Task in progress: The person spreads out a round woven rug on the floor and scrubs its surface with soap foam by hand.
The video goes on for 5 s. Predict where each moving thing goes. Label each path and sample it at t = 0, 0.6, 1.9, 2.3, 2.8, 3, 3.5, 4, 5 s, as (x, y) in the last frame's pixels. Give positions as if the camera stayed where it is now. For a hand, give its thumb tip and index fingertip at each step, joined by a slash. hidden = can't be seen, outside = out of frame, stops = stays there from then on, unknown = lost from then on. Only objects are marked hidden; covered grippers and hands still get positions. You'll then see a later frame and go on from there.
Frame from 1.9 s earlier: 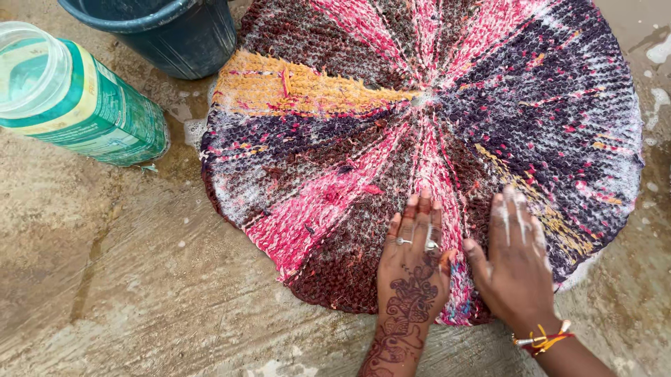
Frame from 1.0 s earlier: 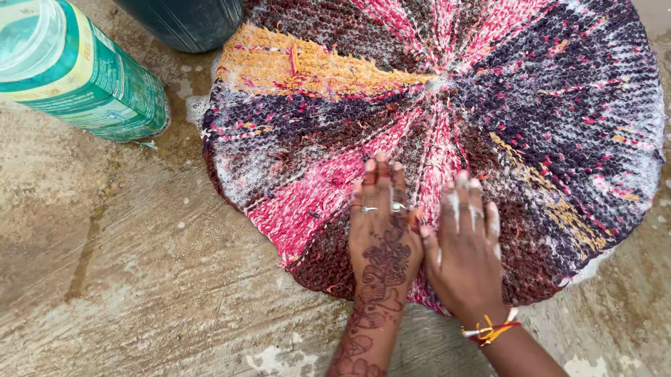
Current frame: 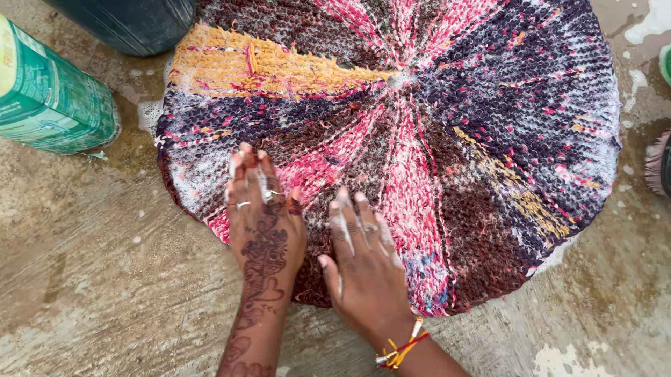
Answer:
round multicolored woven rug: (396, 80) (399, 80) (398, 84) (415, 71) (405, 89) (396, 89) (405, 69) (390, 88) (398, 85)
left hand: (301, 187)/(262, 152) (498, 237)/(481, 182) (526, 194)/(521, 141) (534, 156)/(536, 107) outside (274, 52)/(248, 10) (267, 53)/(242, 8) outside (498, 138)/(495, 88)
right hand: (333, 248)/(347, 196) (515, 197)/(547, 156) (548, 162)/(588, 134) (564, 137)/(615, 109) (452, 9)/outside (316, 100)/(329, 52) (285, 54)/(266, 7) outside (548, 123)/(596, 107)

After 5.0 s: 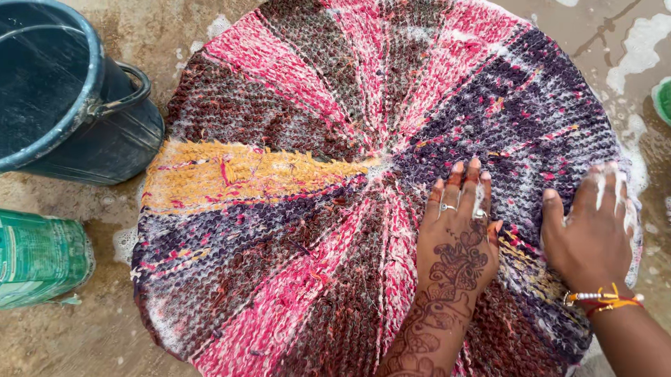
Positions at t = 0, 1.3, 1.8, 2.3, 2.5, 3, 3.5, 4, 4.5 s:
round multicolored woven rug: (377, 168) (373, 178) (370, 158) (363, 165) (369, 168) (374, 169) (371, 168) (380, 171) (367, 175)
left hand: (495, 219)/(480, 168) (265, 278)/(230, 240) (253, 140)/(214, 114) (247, 67)/(233, 68) (359, 96)/(318, 66) (460, 298)/(447, 243) (322, 228)/(272, 205) (354, 305)/(317, 265) (472, 340)/(430, 287)
right hand: (545, 191)/(593, 166) (283, 316)/(266, 262) (270, 160)/(256, 123) (309, 74)/(312, 68) (418, 67)/(427, 31) (466, 256)/(488, 212) (389, 232)/(393, 184) (380, 322)/(410, 270) (512, 284)/(540, 241)

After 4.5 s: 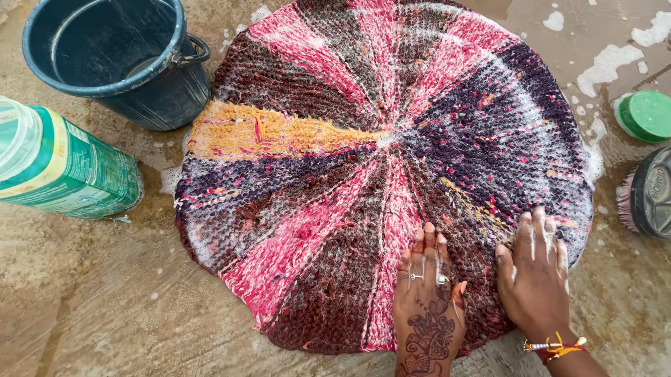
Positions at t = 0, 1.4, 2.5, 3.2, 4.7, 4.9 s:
round multicolored woven rug: (385, 139) (389, 132) (387, 144) (382, 152) (402, 132) (400, 139)
left hand: (460, 280)/(429, 233) (360, 193)/(319, 165) (409, 245)/(388, 204) (281, 241)/(247, 216) (369, 54)/(336, 35) (464, 110)/(438, 69)
right hand: (500, 244)/(528, 210) (445, 181)/(459, 144) (438, 222)/(461, 187) (309, 280)/(289, 236) (422, 35)/(429, 38) (480, 40)/(502, 28)

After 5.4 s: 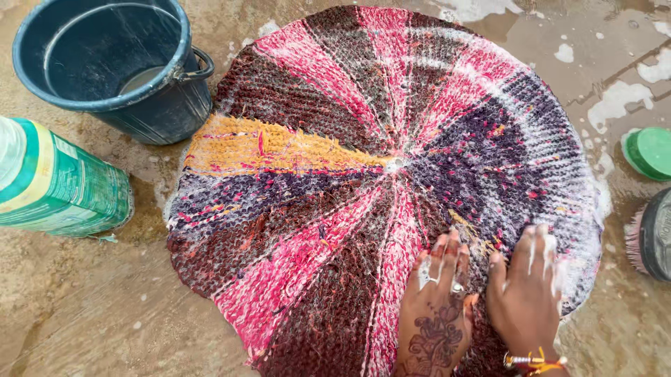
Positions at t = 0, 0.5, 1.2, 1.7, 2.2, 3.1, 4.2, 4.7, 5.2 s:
round multicolored woven rug: (394, 164) (389, 160) (397, 151) (390, 160) (392, 152) (387, 142) (387, 151) (393, 163) (392, 154)
left hand: (473, 294)/(457, 243) (321, 205)/(299, 172) (413, 79)/(390, 52) (495, 243)/(481, 195) (390, 236)/(372, 196) (354, 185)/(339, 144) (352, 46)/(314, 31) (518, 190)/(503, 146) (413, 274)/(396, 229)
right hand: (493, 254)/(529, 227) (333, 240)/(327, 197) (461, 58)/(473, 48) (512, 211)/(548, 190) (400, 250)/(400, 211) (368, 193)/(366, 150) (386, 42)/(394, 50) (534, 122)/(566, 115) (430, 287)/(462, 254)

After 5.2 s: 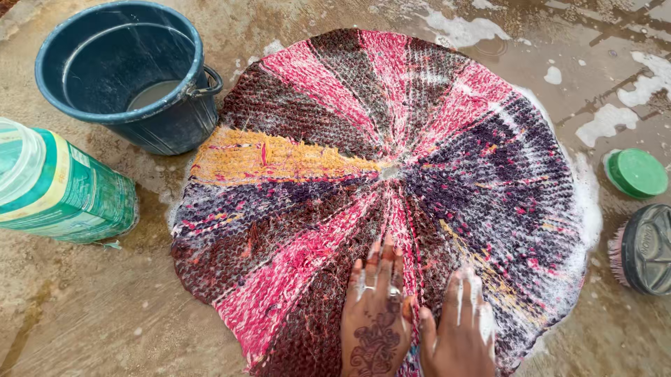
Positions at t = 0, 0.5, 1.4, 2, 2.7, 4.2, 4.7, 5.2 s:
round multicolored woven rug: (390, 171) (389, 170) (383, 168) (383, 175) (390, 177) (386, 174) (377, 165) (389, 152)
left hand: (410, 291)/(393, 246) (396, 275)/(351, 239) (377, 291)/(333, 255) (300, 271)/(260, 240) (323, 293)/(297, 255) (494, 317)/(466, 264) (319, 201)/(292, 172) (336, 115)/(309, 90)
right hand: (427, 304)/(459, 271) (409, 305)/(422, 257) (404, 336)/(409, 286) (323, 351)/(337, 295) (367, 315)/(386, 267) (503, 260)/(532, 232) (329, 221)/(316, 184) unknown

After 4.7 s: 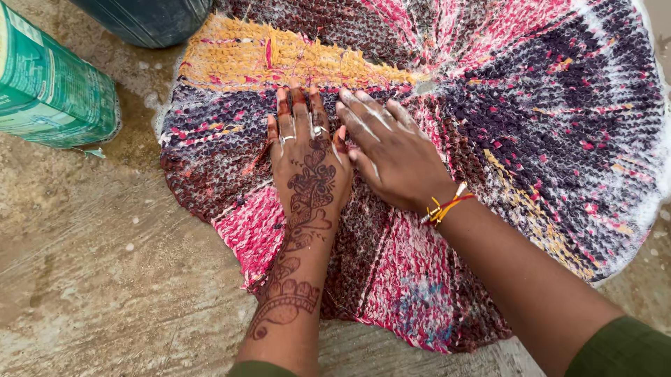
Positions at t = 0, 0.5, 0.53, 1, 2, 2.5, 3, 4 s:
round multicolored woven rug: (424, 86) (438, 72) (436, 69) (445, 88) (435, 96) (432, 80) (447, 82) (446, 82)
left hand: (341, 129)/(311, 88) (374, 10)/outside (391, 13)/outside (593, 109)/(571, 43) (314, 195)/(275, 154) (312, 1)/outside (574, 44)/outside (388, 200)/(344, 160)

